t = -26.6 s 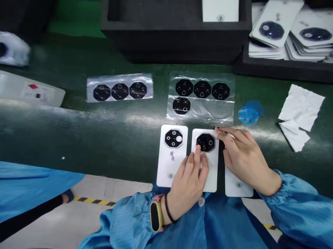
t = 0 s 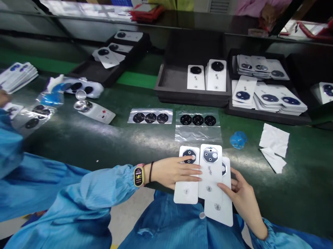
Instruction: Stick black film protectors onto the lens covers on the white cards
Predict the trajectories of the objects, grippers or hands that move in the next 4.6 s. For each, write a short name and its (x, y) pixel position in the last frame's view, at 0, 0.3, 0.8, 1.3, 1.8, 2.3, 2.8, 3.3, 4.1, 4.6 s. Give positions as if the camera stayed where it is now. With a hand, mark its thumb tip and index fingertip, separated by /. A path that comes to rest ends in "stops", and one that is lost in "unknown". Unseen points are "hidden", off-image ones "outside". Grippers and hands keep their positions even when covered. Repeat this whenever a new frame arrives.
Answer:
white card with blue-filmed lens cover: (187, 174) (181, 171) (179, 162) stops
white card with blue-filmed lens cover: (210, 173) (206, 172) (205, 171) (204, 166) (200, 163) (200, 163) (200, 163) (200, 163) (200, 163) (203, 166)
white card with blue-filmed lens cover: (221, 194) (235, 187) (227, 180) (226, 178) (223, 172) (223, 172) (223, 172) (223, 172) (223, 172) (226, 174)
blue peel-off film: hidden hidden hidden hidden (220, 158) (220, 158) (220, 158) (218, 156) (233, 167) (237, 138)
left hand: (185, 188)/(200, 180) (173, 190)/(193, 174) (173, 195)/(196, 167) (197, 211)/(213, 191) (219, 208)/(231, 193) (220, 202)/(232, 189) (219, 202)/(231, 190) (219, 201)/(230, 189) (218, 202)/(231, 191) (220, 210)/(236, 204)
right hand: (218, 180)/(221, 167) (235, 173)/(238, 162) (230, 170)/(232, 159) (223, 163)/(222, 152) (220, 146)/(220, 149) (222, 144)/(220, 149) (220, 144)/(218, 149) (221, 148)/(219, 153) (238, 160)/(238, 167) (242, 132)/(240, 135)

